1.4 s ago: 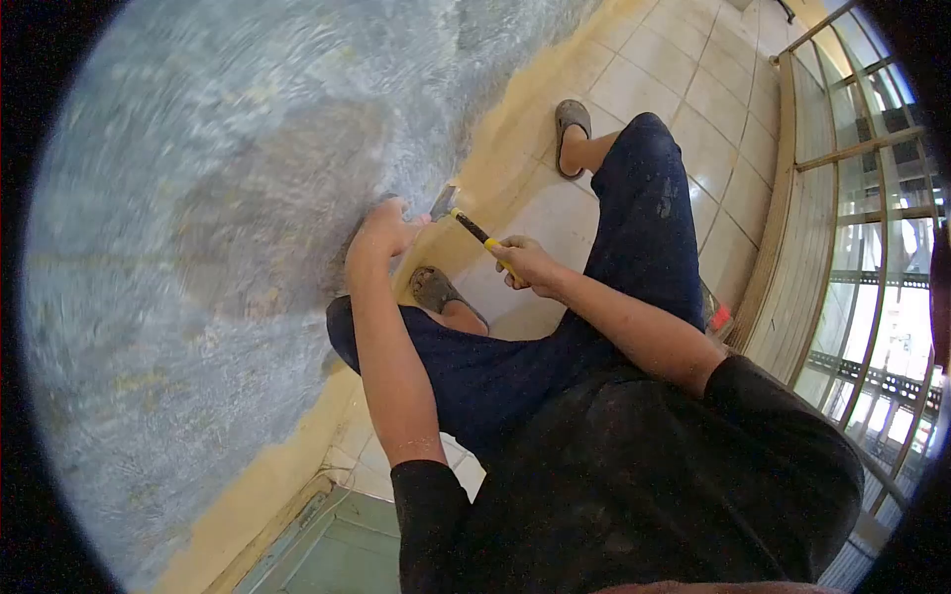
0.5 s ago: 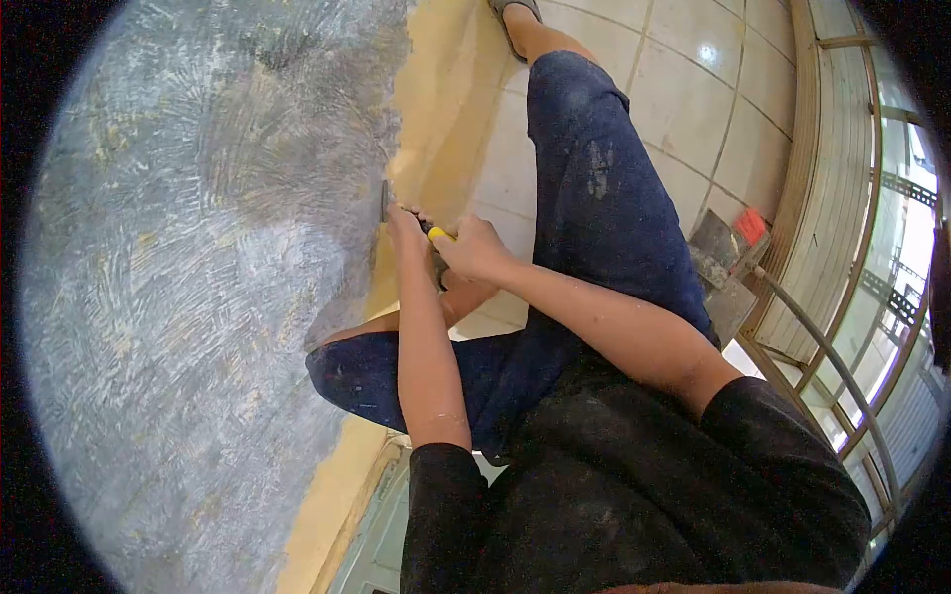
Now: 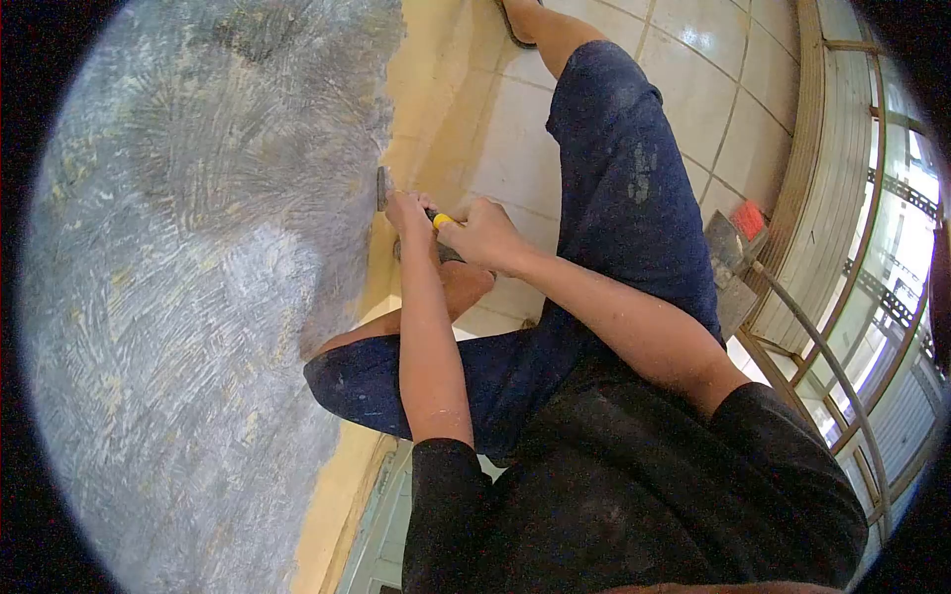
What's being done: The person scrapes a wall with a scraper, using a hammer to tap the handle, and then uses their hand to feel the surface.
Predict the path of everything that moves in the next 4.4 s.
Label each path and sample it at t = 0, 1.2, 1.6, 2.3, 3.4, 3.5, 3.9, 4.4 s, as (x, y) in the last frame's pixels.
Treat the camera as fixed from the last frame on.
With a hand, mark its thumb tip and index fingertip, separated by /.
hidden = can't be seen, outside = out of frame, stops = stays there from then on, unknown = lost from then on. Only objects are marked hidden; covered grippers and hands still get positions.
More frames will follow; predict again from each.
scraper with black and yellow handle: (434, 217) (435, 224) (433, 205) (433, 230) (442, 194) stops
left hand: (392, 185)/(404, 192) (387, 200)/(402, 199) (405, 178)/(413, 185) (386, 203)/(407, 208) (403, 171)/(416, 175) (402, 170)/(416, 175) (398, 162)/(411, 166) (406, 167)/(417, 170)
right hand: (444, 227)/(456, 234) (446, 238)/(458, 237) (440, 215)/(459, 223) (441, 242)/(456, 243) (450, 211)/(458, 211) (448, 214)/(458, 213) stops

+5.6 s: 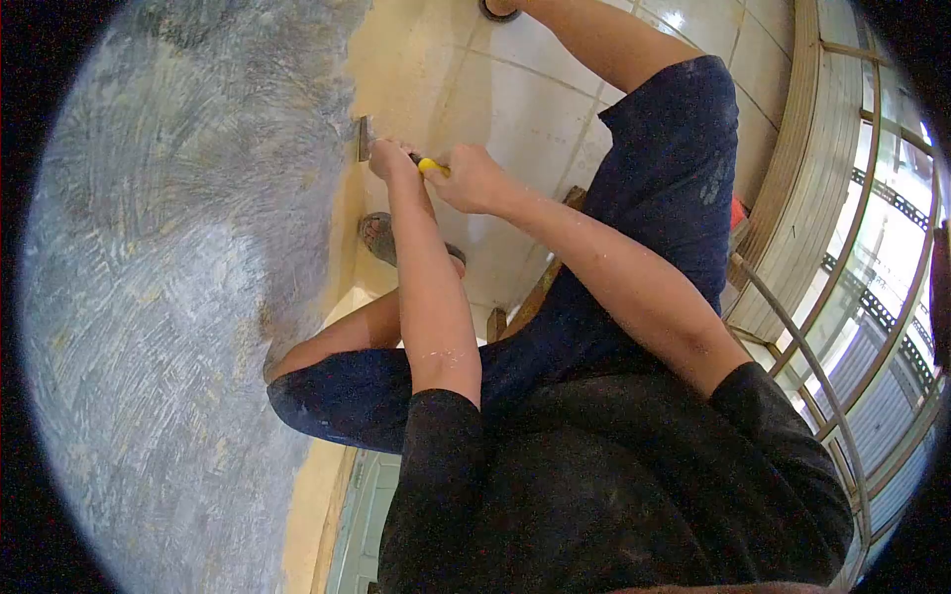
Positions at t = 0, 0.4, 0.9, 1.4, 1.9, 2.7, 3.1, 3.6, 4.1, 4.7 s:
scraper with black and yellow handle: (418, 160) (414, 170) (417, 163) (420, 150) (416, 160) (420, 142) (426, 132) (419, 135) (423, 131) (415, 130)
left hand: (375, 143)/(386, 145) (370, 143)/(381, 143) (369, 139)/(379, 140) (371, 130)/(382, 131) (369, 133)/(378, 137) (373, 117)/(384, 121) (387, 107)/(393, 113) (377, 108)/(386, 113) (378, 101)/(384, 106) (376, 101)/(382, 106)
right hand: (432, 173)/(443, 177) (433, 178)/(446, 182) (437, 171)/(450, 179) (440, 160)/(454, 167) (438, 175)/(450, 178) (440, 153)/(452, 161) (446, 145)/(457, 149) (444, 154)/(456, 159) stops

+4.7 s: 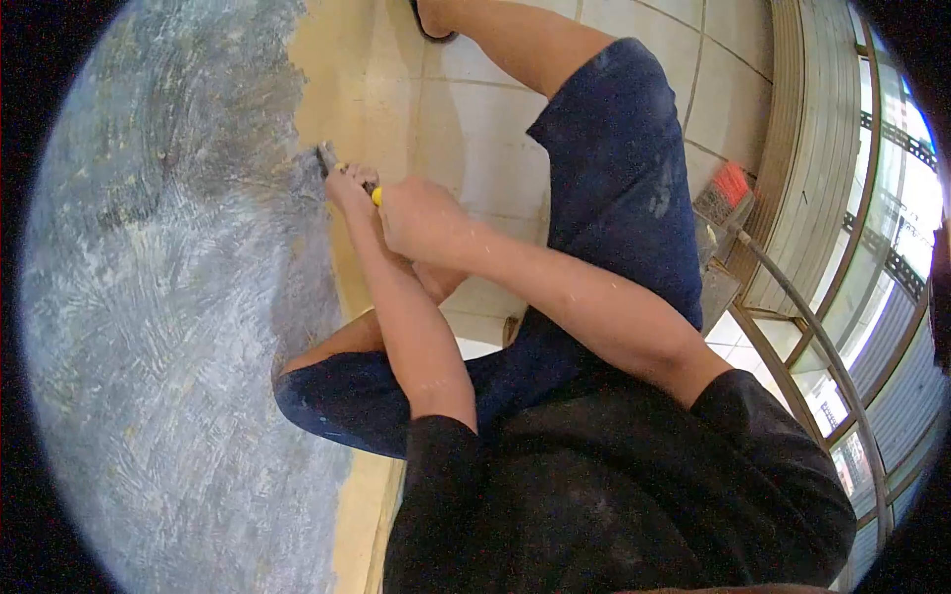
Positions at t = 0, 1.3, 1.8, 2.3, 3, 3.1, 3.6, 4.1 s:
scraper with black and yellow handle: (371, 190) (372, 171) (363, 195) (369, 182) (365, 166) (365, 169) (362, 173) (364, 157)
left hand: (339, 163)/(344, 167) (342, 142)/(348, 150) (324, 161)/(330, 170) (328, 161)/(333, 165) (337, 140)/(341, 143) (333, 143)/(337, 143) (328, 151)/(334, 148) (334, 130)/(338, 135)
right hand: (390, 219)/(399, 217) (387, 200)/(397, 199) (388, 231)/(395, 223) (392, 217)/(402, 211) (386, 203)/(392, 200) (389, 206)/(395, 201) (381, 206)/(391, 206) (383, 191)/(393, 189)

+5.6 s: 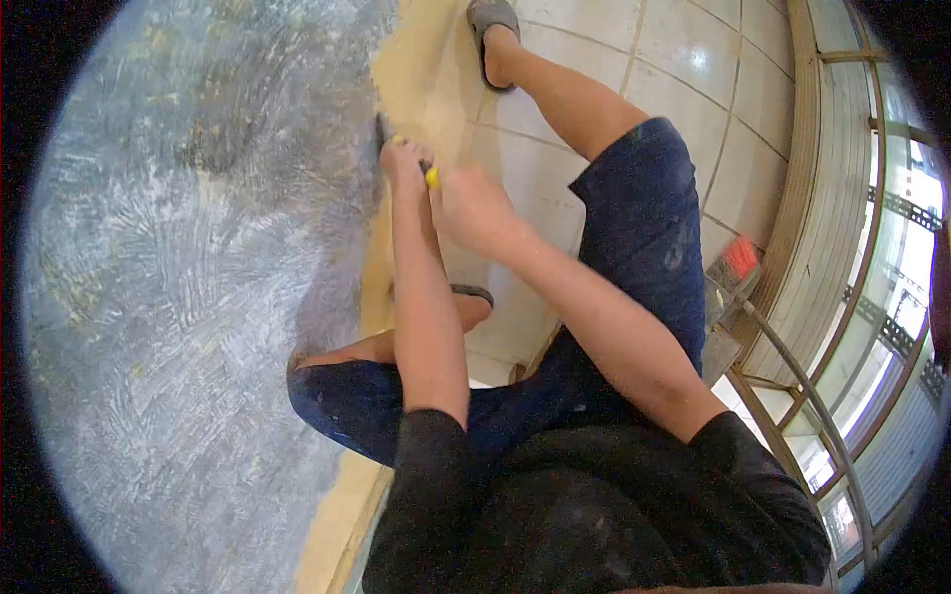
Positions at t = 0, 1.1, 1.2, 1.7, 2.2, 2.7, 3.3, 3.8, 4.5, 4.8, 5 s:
scraper with black and yellow handle: (426, 169) (438, 161) (429, 175) (444, 166) (438, 172) (431, 180) (435, 168) (445, 148) (437, 154) (437, 141) (442, 130)
left hand: (396, 145)/(399, 151) (410, 134)/(413, 140) (403, 143)/(405, 150) (416, 145)/(419, 151) (411, 144)/(412, 151) (403, 151)/(403, 156) (409, 140)/(413, 146) (417, 124)/(421, 127) (407, 128)/(408, 134) (406, 116)/(411, 120) (417, 104)/(418, 114)
right hand: (437, 194)/(448, 197) (446, 181)/(459, 184) (440, 197)/(455, 200) (455, 179)/(471, 183) (450, 188)/(466, 195) (443, 200)/(458, 204) (448, 185)/(461, 187) (455, 162)/(469, 168) (452, 174)/(467, 180) (453, 163)/(464, 167) (453, 147)/(463, 153)

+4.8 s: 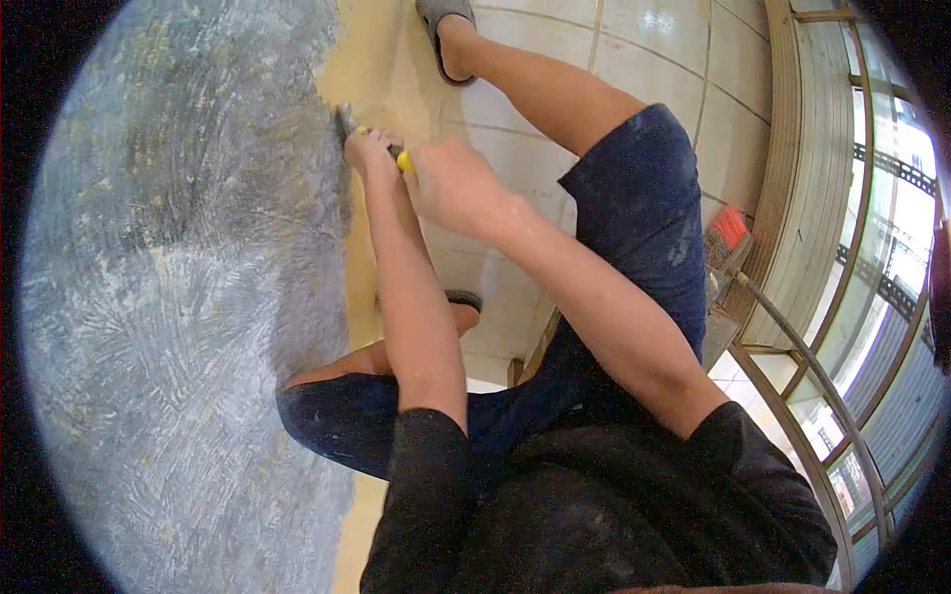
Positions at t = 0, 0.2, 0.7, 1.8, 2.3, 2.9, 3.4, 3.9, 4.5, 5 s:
scraper with black and yellow handle: (397, 153) (400, 141) (395, 149) (404, 127) (385, 149) (381, 136) (390, 155) (394, 150) (386, 152) (392, 131)
left hand: (361, 127)/(367, 131) (371, 114)/(374, 124) (363, 124)/(362, 127) (368, 110)/(373, 116) (353, 130)/(365, 129) (341, 117)/(358, 113) (351, 127)/(369, 131) (353, 119)/(367, 123) (353, 122)/(363, 123) (353, 109)/(367, 111)
right hand: (416, 180)/(429, 180) (413, 162)/(426, 165) (416, 173)/(418, 166) (426, 145)/(433, 147) (434, 181)/(434, 168) (423, 168)/(431, 160) (419, 180)/(423, 165) (411, 178)/(427, 176) (411, 180)/(423, 172) (416, 152)/(430, 151)

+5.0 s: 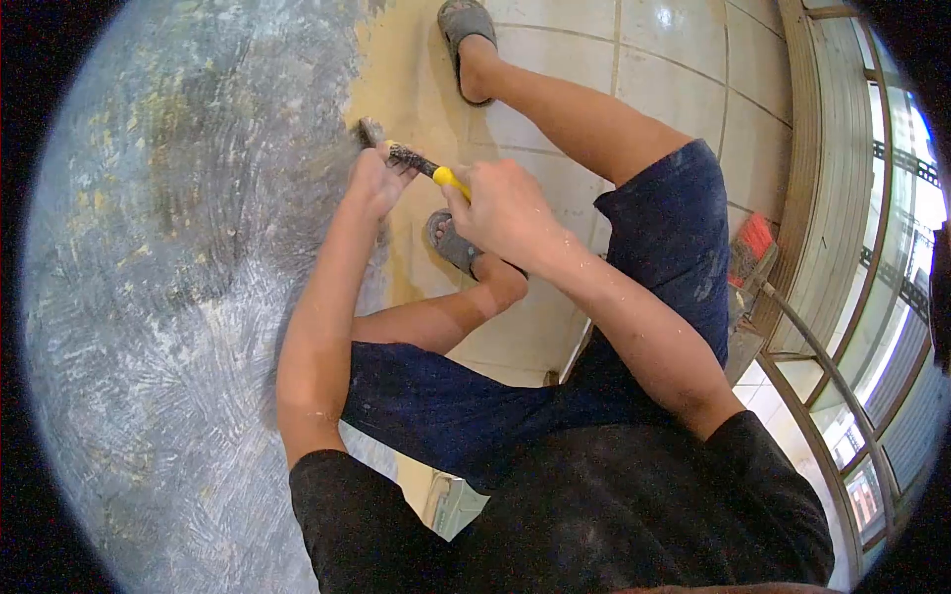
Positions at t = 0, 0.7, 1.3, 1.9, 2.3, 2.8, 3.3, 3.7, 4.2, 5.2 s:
scraper with black and yellow handle: (426, 168) (426, 167) (427, 178) (435, 151) (428, 149) (428, 152) (419, 168) (426, 152) (443, 139) (434, 167)
left hand: (384, 143)/(398, 144) (383, 141)/(392, 147) (376, 145)/(385, 152) (386, 126)/(395, 132) (378, 123)/(387, 131) (378, 121)/(386, 129) (364, 134)/(374, 140) (371, 118)/(386, 125) (394, 118)/(401, 122) (393, 137)/(400, 141)
right hand: (453, 196)/(466, 192) (452, 191)/(466, 192) (462, 195)/(477, 199) (458, 172)/(473, 178) (451, 175)/(470, 181) (455, 178)/(472, 184) (449, 199)/(472, 206) (450, 176)/(469, 182) (470, 159)/(484, 162) (455, 189)/(470, 192)

